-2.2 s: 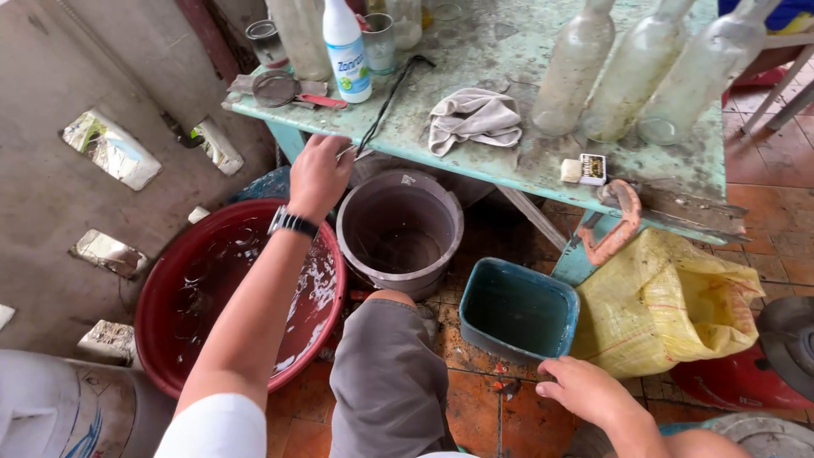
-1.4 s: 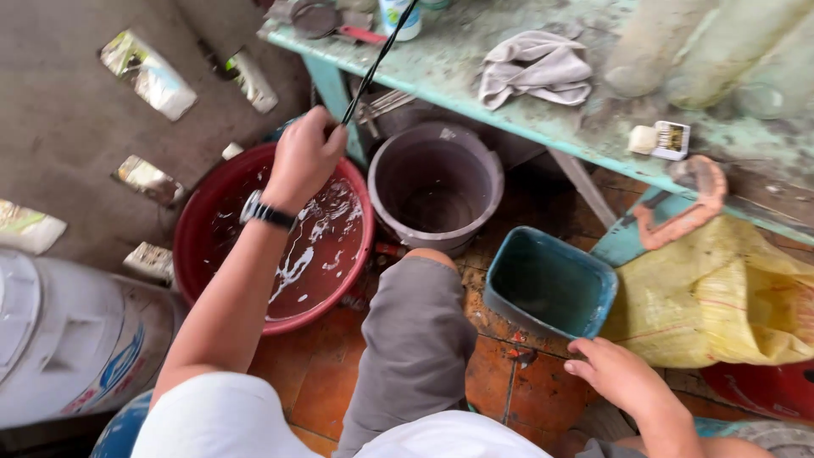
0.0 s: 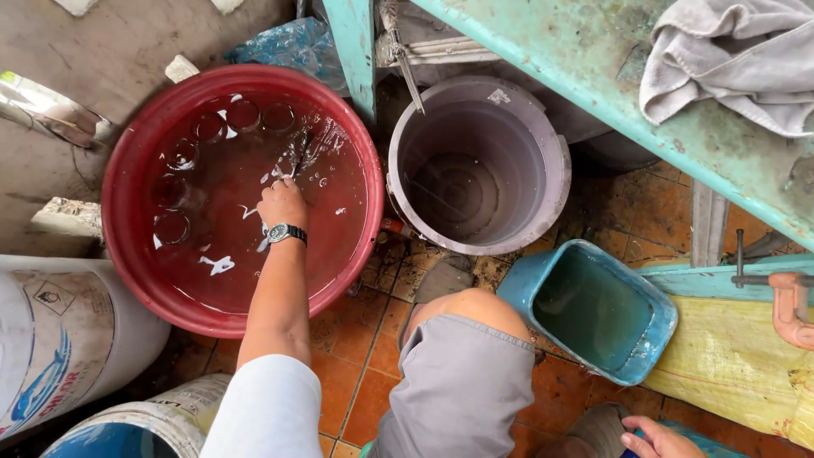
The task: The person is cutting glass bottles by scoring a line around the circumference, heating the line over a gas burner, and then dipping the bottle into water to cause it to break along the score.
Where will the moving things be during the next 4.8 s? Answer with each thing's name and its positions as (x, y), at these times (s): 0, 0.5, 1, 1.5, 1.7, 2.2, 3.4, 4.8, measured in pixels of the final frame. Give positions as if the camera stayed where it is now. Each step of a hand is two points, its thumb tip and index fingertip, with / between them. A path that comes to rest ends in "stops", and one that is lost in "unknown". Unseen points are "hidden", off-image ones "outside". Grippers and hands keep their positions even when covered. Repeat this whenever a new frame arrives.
black twisted wire hook: (299, 155) (279, 179) (276, 233) (266, 256) (243, 273) (269, 293) (297, 191) (263, 224)
cut glass bottle bottom: hidden hidden (287, 220) (276, 242) (269, 244) (292, 221) (307, 147) hidden
left hand: (286, 192)/(287, 183) (254, 225)/(256, 211) (246, 285)/(255, 267) (240, 303)/(248, 287) (209, 338)/(221, 296) (244, 332)/(264, 305) (281, 226)/(292, 222) (240, 269)/(252, 247)
right hand: (621, 431)/(623, 419) (613, 418)/(614, 404) (620, 430)/(619, 416) (623, 439)/(622, 423) (622, 439)/(621, 424) (617, 436)/(617, 423) (611, 424)/(612, 412) (617, 433)/(613, 415)

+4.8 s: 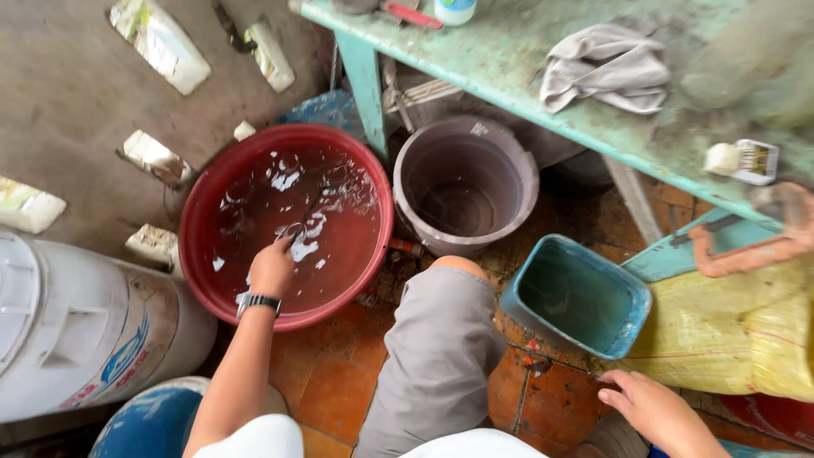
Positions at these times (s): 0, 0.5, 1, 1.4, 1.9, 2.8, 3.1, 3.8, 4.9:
black twisted wire hook: (303, 221) (314, 187) (493, 31) (559, 0) (524, 41) (524, 41) (524, 41) (524, 41) (546, 9)
clear glass bottle: (744, 53) (744, 53) (744, 53) (744, 53) (744, 53) outside outside outside outside
left hand: (284, 254)/(293, 242) (284, 253)/(290, 235) (433, 89)/(433, 72) (530, 38)/(520, 11) outside outside outside outside (528, 70)/(521, 65)
right hand: (602, 391)/(602, 382) (611, 407)/(608, 395) (610, 406)/(615, 405) (602, 401)/(611, 396) (607, 392)/(614, 391) (606, 401)/(618, 404) (608, 402)/(617, 396) (615, 410)/(622, 409) (636, 403)/(632, 407)

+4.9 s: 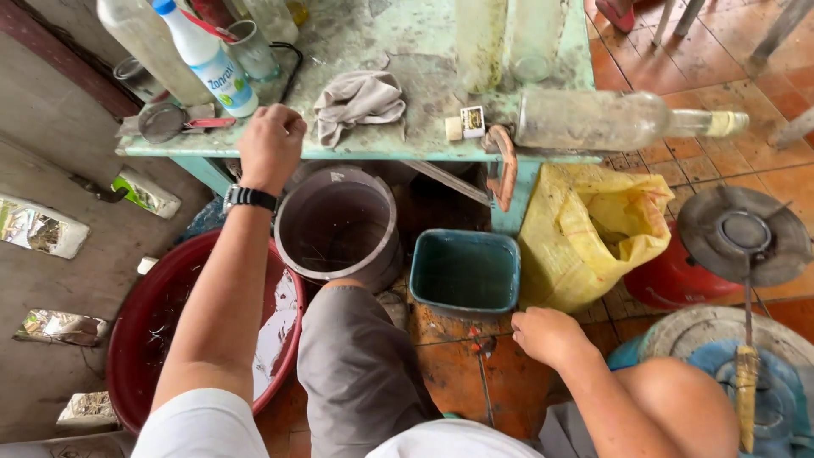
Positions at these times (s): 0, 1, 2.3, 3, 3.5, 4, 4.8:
black twisted wire hook: (290, 79) (264, 83) (483, 263) (476, 267) (472, 270) hidden hidden
left hand: (301, 123)/(296, 122) (262, 118)/(263, 123) (441, 213)/(430, 214) (423, 203)/(419, 209) (415, 203)/(416, 208) (415, 207)/(419, 210) (421, 208)/(423, 211)
right hand: (520, 334)/(523, 339) (493, 317)/(499, 314) (517, 291)/(512, 282) (486, 277)/(489, 281) (499, 273)/(499, 278) (479, 274)/(478, 273) (486, 277)/(487, 283)

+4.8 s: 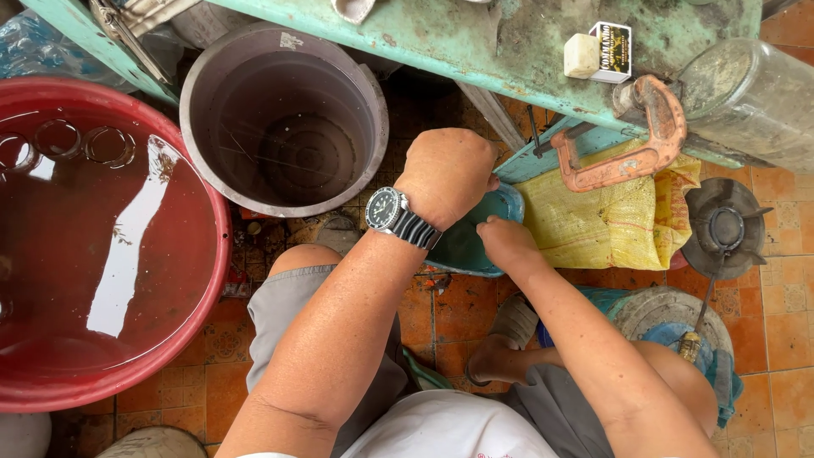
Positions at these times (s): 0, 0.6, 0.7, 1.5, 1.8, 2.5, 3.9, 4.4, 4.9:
black twisted wire hook: hidden (501, 239) (501, 251) (497, 286) (525, 297) (628, 341) hidden (758, 253) (770, 268)
cut-off glass bottle neck: hidden hidden hidden (449, 222) (489, 222) (631, 238) hidden hidden hidden
left hand: (473, 165)/(475, 170) (483, 166)/(473, 167) (482, 163)/(474, 166) (466, 152)/(454, 153) (456, 153)/(444, 152) (454, 182)/(439, 178) (460, 177)/(448, 171) (458, 187)/(444, 178) (455, 186)/(439, 181)
right hand: (489, 237)/(486, 242) (519, 237)/(514, 240) (523, 251)/(516, 252) (527, 317)/(519, 300) (569, 351)/(555, 330) (673, 442)/(659, 401) (639, 233)/(637, 210) (767, 357)/(767, 319) outside

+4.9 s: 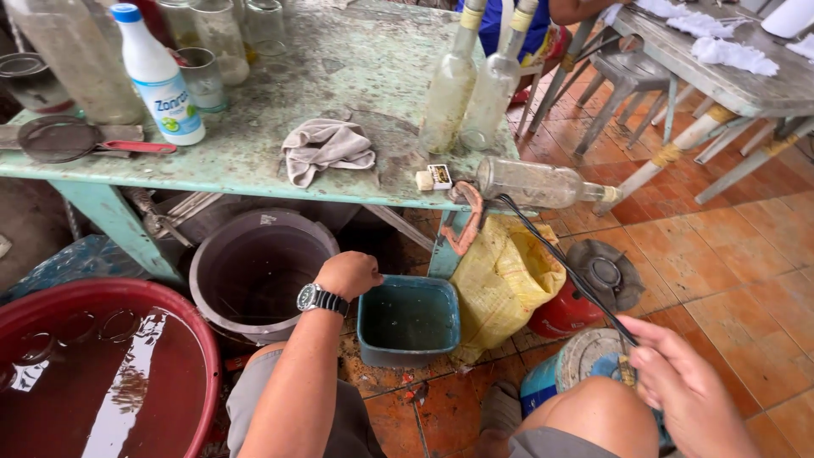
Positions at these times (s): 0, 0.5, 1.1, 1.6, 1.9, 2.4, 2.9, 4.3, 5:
black twisted wire hook: (562, 261) (403, 145) (392, 144) (392, 144) (392, 144) (390, 134) hidden hidden hidden
gray cloth rag: (327, 149) (327, 149) (327, 149) (327, 149) (327, 149) (327, 149) (327, 149) (357, 235) (497, 297)
left hand: (381, 276)/(371, 278) (376, 266)/(366, 266) (375, 254)/(367, 255) (390, 223)/(381, 232) (410, 220)/(382, 230) (391, 178)/(380, 185) (331, 131)/(314, 147) (381, 267)/(389, 236) (507, 320)/(499, 294)
right hand: (640, 351)/(622, 320) (430, 196)/(429, 179) (402, 182)/(393, 165) (455, 342)/(448, 335) (459, 364)/(460, 355) (452, 358)/(452, 352) (452, 360)/(458, 354) (482, 278)/(458, 268) (502, 285)/(490, 296)

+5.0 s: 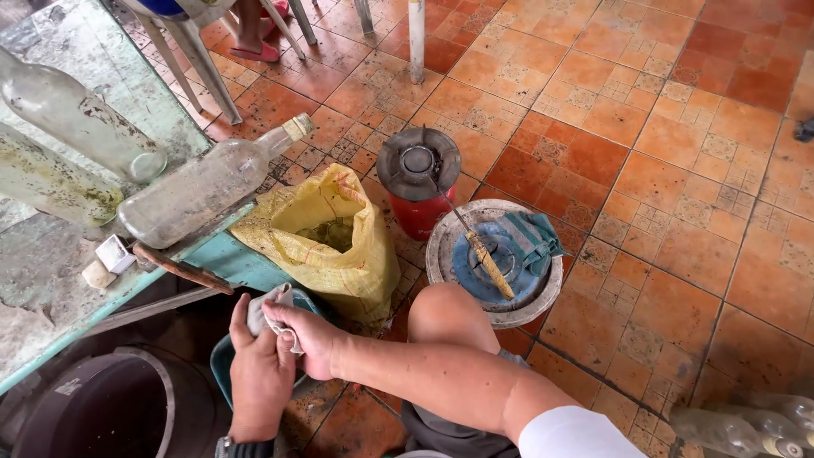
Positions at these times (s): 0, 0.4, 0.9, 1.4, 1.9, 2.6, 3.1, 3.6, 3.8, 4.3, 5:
gray cloth rag: (273, 313) (272, 343) (268, 316) (261, 328) (123, 359) outside outside stops
left hand: (288, 333)/(280, 302) (268, 338)/(271, 318) (289, 345)/(279, 311) (258, 350)/(246, 329) (126, 367)/(118, 353) outside (74, 330)/(104, 324) (20, 350)/(73, 347) (7, 341)/(45, 332) (39, 223)/(27, 210) outside/(4, 227)
right hand: (264, 301)/(263, 320) (259, 317)/(262, 343) (281, 298)/(265, 310) (268, 309)/(257, 325) (235, 335)/(209, 366) (244, 340)/(235, 348) (285, 276)/(278, 282) (281, 291)/(276, 297) (273, 294)/(267, 299) (268, 291)/(259, 298) (268, 284)/(262, 291)

